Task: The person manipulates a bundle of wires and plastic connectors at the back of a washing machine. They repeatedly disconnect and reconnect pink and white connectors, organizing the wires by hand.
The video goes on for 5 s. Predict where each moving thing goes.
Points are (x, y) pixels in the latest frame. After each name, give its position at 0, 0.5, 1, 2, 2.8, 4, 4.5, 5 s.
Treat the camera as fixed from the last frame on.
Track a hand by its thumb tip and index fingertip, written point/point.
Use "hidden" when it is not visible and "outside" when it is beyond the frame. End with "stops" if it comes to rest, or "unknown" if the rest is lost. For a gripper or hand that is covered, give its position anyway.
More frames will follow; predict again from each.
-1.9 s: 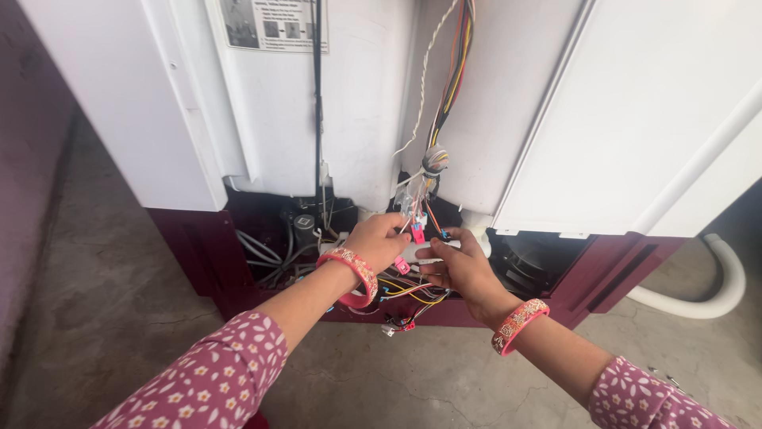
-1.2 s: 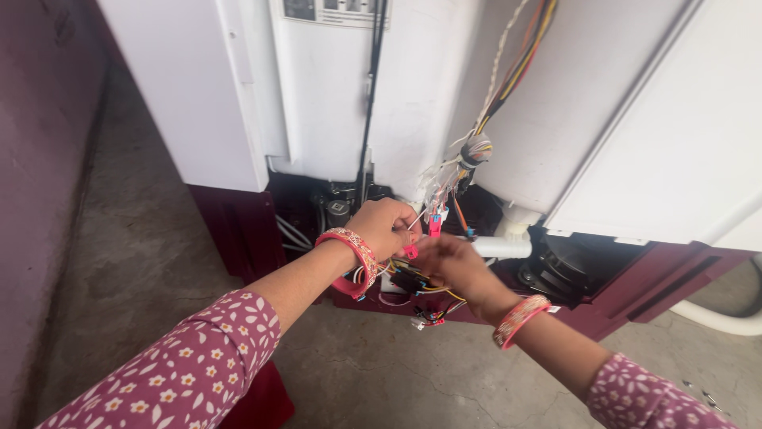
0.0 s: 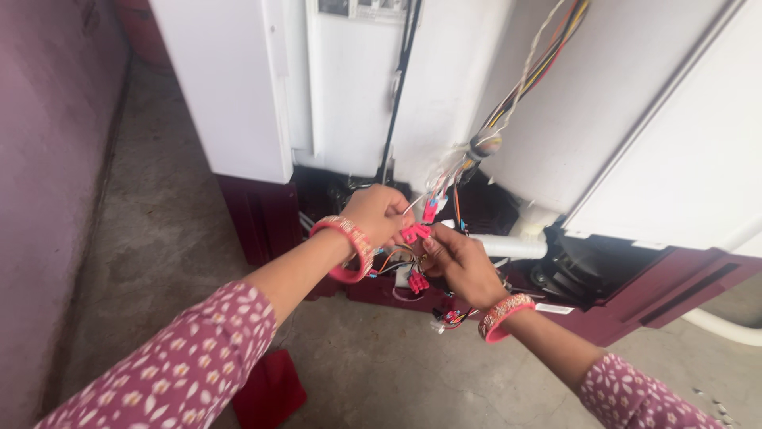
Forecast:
bundle of multicoloured wires: (417, 265) (449, 256) (462, 260) (484, 277) (493, 278) (495, 292) stops
pink connector with white wires: (413, 234) (449, 226) (473, 222) (493, 233) (501, 230) stops
left hand: (407, 222)/(407, 224) (433, 199)/(434, 213) (452, 209)/(461, 217) (486, 234)/(490, 230) (486, 218)/(489, 223) stops
right hand: (428, 240)/(423, 251) (478, 228)/(466, 224) (496, 230)/(489, 217) (525, 237)/(514, 230) (525, 237)/(519, 225) (517, 235)/(511, 225) stops

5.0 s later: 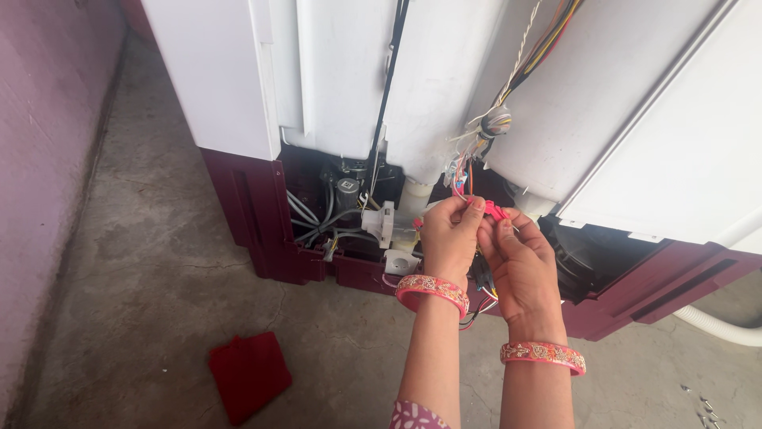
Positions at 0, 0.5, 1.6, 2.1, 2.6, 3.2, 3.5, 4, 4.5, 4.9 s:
bundle of multicoloured wires: (480, 274) (480, 269) (472, 265) (471, 261) (460, 268) (446, 249) (448, 265) (454, 274) (462, 254) (449, 242)
pink connector with white wires: (489, 209) (485, 209) (477, 209) (474, 201) (462, 210) (433, 230) (432, 221) (426, 228) stops
white plastic connector: hidden hidden hidden hidden hidden hidden (461, 238) (482, 258) (482, 258) (496, 246)
left hand: (480, 200)/(482, 202) (477, 201)/(474, 207) (473, 210)/(477, 203) (470, 207)/(472, 204) (457, 209)/(462, 202) (427, 225)/(430, 222) (419, 230)/(424, 225) (429, 271)/(432, 265) (463, 255)/(465, 248) (490, 236)/(488, 240)
right hand: (506, 219)/(501, 211) (500, 221)/(495, 213) (497, 221)/(497, 210) (491, 212)/(504, 205) (480, 219)/(476, 212) (447, 246)/(457, 233) (463, 248)/(474, 241) (509, 281)/(507, 269) (479, 265)/(482, 253) (489, 250)/(493, 238)

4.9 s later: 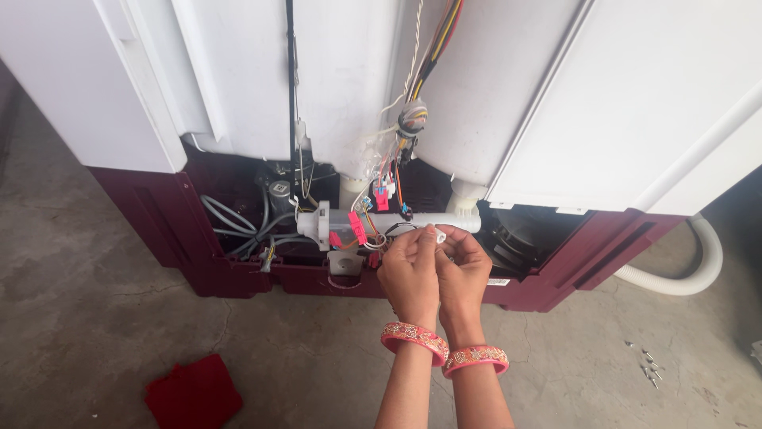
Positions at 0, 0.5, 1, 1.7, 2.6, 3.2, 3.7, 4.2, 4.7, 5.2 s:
bundle of multicoloured wires: (391, 238) (426, 268) (405, 265) (406, 254) (413, 270) (414, 268) (418, 253) (401, 244) stops
white plastic connector: (438, 236) (428, 214) (454, 223) (443, 244) (408, 300) (408, 298) (428, 263) (446, 243) (445, 248) (450, 254)
left hand: (429, 227)/(429, 230) (406, 215)/(415, 226) (322, 238)/(343, 240) (424, 252)/(428, 287) (410, 303)/(403, 305) (410, 302)/(409, 299) (422, 260)/(424, 258) (433, 237)/(433, 233) (430, 242)/(431, 239) (437, 244)/(446, 237)
right hand: (432, 241)/(436, 228) (426, 226)/(417, 218) (453, 227)/(446, 227) (437, 253)/(434, 243) (427, 316)/(434, 305) (431, 307)/(420, 310) (474, 279)/(461, 279) (478, 245)/(465, 252) (469, 256)/(460, 255) (472, 265)/(465, 262)

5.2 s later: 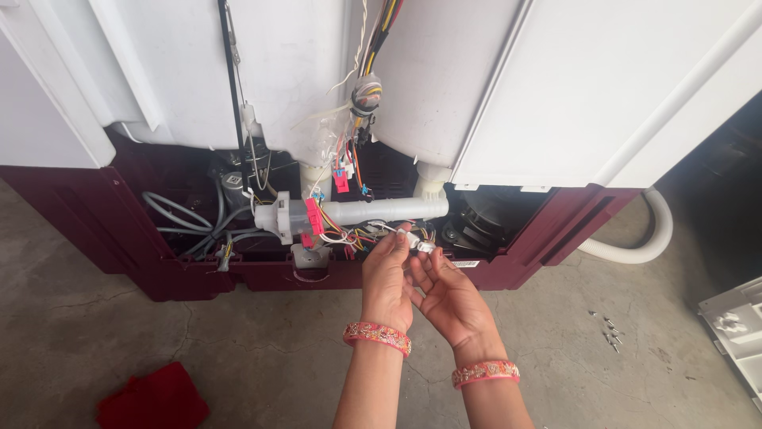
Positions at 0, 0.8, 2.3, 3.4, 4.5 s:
left hand: (402, 233)/(412, 224) (403, 221)/(399, 233) (403, 240)/(402, 230) (394, 236)/(395, 235) (398, 223)/(394, 243)
right hand: (440, 252)/(432, 249) (438, 236)/(431, 240) (434, 242)/(429, 240) (446, 232)/(437, 241) (431, 242)/(421, 243)

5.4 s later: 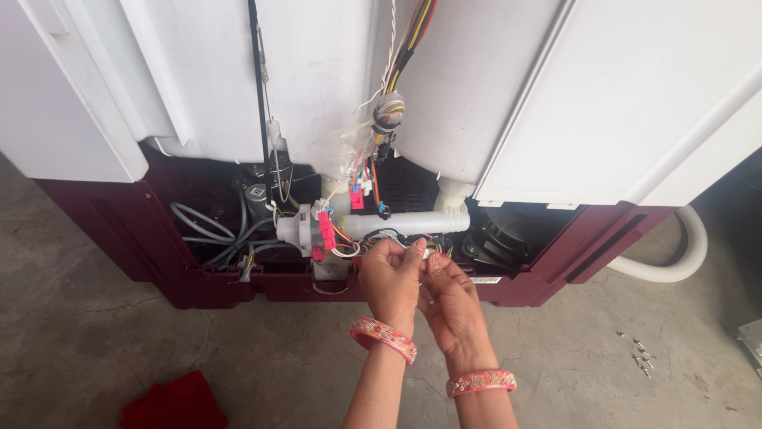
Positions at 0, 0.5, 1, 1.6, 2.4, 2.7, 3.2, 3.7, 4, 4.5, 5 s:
bundle of multicoloured wires: (381, 242) (380, 250) (392, 264) (391, 277) (382, 280) (374, 281) (378, 228) (377, 205) (387, 220) (389, 244) (372, 272)
white plastic connector: (427, 253) (415, 257) (412, 271) (403, 317) stops
wide red connector: hidden hidden hidden (389, 308) (386, 326) (381, 329) (408, 263) (407, 202) (420, 243) (382, 325) (382, 325)
left hand: (422, 241)/(415, 262) (404, 248)/(405, 265) (383, 271)/(386, 281) (372, 306)/(370, 314) (352, 308)/(349, 312) (339, 289)/(338, 281) (365, 271)/(366, 264) (365, 259)/(370, 252) (352, 244)/(337, 236) (362, 258)/(350, 240) (339, 257)/(333, 240)
right hand: (436, 258)/(430, 260) (432, 261)/(427, 261) (433, 278)/(433, 285) (440, 309)/(438, 302) (402, 295)/(395, 291) (393, 299)/(379, 298) (429, 239)/(417, 234) (441, 208)/(422, 204) (456, 222)/(432, 232) (444, 238)/(462, 240) (408, 239)/(402, 233)

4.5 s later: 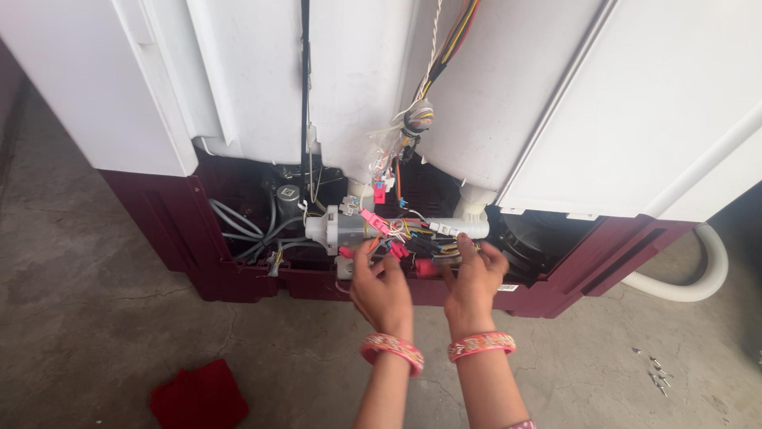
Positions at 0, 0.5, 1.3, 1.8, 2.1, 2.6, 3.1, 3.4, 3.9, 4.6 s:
bundle of multicoloured wires: (417, 242) (405, 265) (396, 293) (400, 310) (400, 308) (392, 304) (398, 278) (413, 276) (449, 286) (449, 299)
pink connector with white wires: (376, 222) (376, 222) (375, 254) (387, 267) (389, 271) (445, 279) stops
small pink plug with blue tape: (346, 253) (341, 242) (356, 217) (381, 222) (395, 225) (417, 230) (461, 222) (472, 220) (499, 240) (481, 241)
pink socket with red wires: (380, 194) (380, 194) (380, 194) (380, 194) (380, 194) (380, 194) (363, 229) (388, 222) (472, 222) (485, 225)
left hand: (386, 256)/(375, 239) (370, 252)/(366, 236) (368, 241)/(354, 227) (387, 247)/(387, 243) (391, 258)/(389, 247) (402, 242)/(401, 214) (365, 220)/(357, 203) (388, 207)/(392, 204) (442, 212)/(428, 197) (462, 215)/(416, 177)
right hand: (465, 241)/(481, 245) (431, 240)/(425, 235) (387, 236)/(382, 227) (402, 236)/(394, 235) (403, 241)/(390, 240) (408, 241)/(406, 237) (456, 225)/(448, 217) (469, 228)/(463, 204) (496, 253)/(496, 227) (486, 255)/(485, 235)

